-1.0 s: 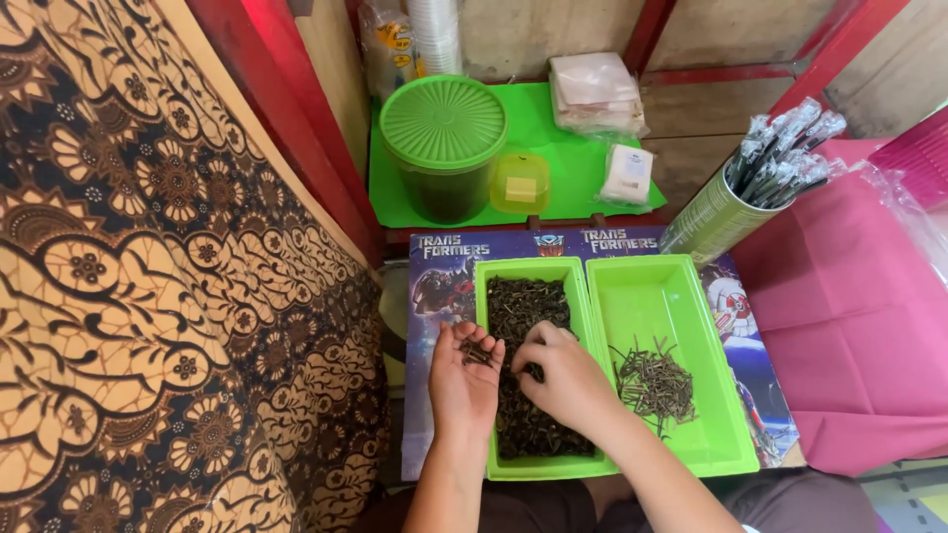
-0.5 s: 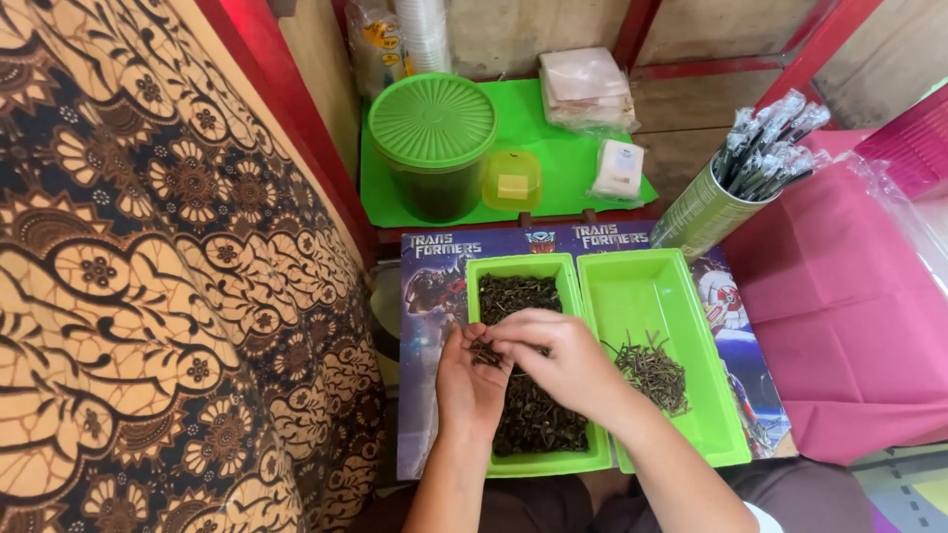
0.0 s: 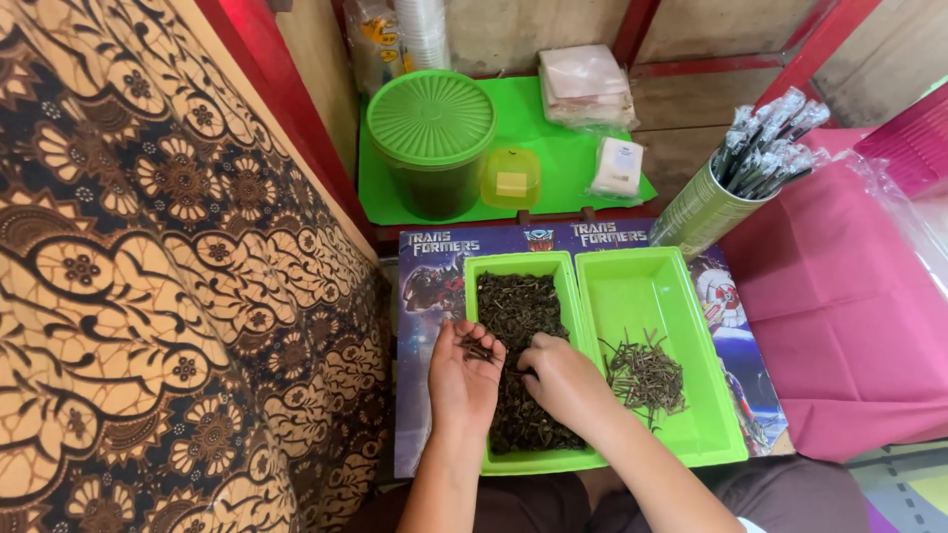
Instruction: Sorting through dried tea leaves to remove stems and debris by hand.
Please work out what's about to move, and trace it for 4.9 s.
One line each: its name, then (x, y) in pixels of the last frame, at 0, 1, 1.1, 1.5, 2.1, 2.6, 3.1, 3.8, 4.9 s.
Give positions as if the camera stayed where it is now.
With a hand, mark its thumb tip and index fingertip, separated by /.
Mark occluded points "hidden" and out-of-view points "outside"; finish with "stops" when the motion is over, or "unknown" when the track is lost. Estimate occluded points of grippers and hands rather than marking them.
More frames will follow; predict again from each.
right hand: (526, 381)/(524, 376) (530, 326)/(517, 312) (512, 351)/(503, 327) (533, 343)/(528, 336) (533, 418)/(519, 394) (551, 330)/(528, 318) (545, 327)/(533, 328) (525, 329)/(509, 328) (533, 314)/(518, 304)

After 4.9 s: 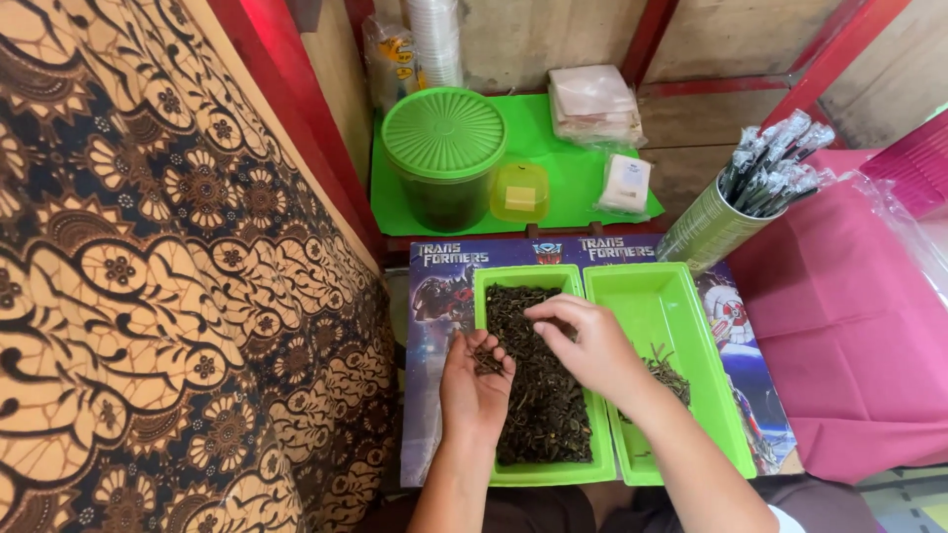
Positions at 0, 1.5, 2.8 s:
right hand: (539, 326)/(524, 315) (564, 357)/(533, 343) (559, 370)/(549, 373)

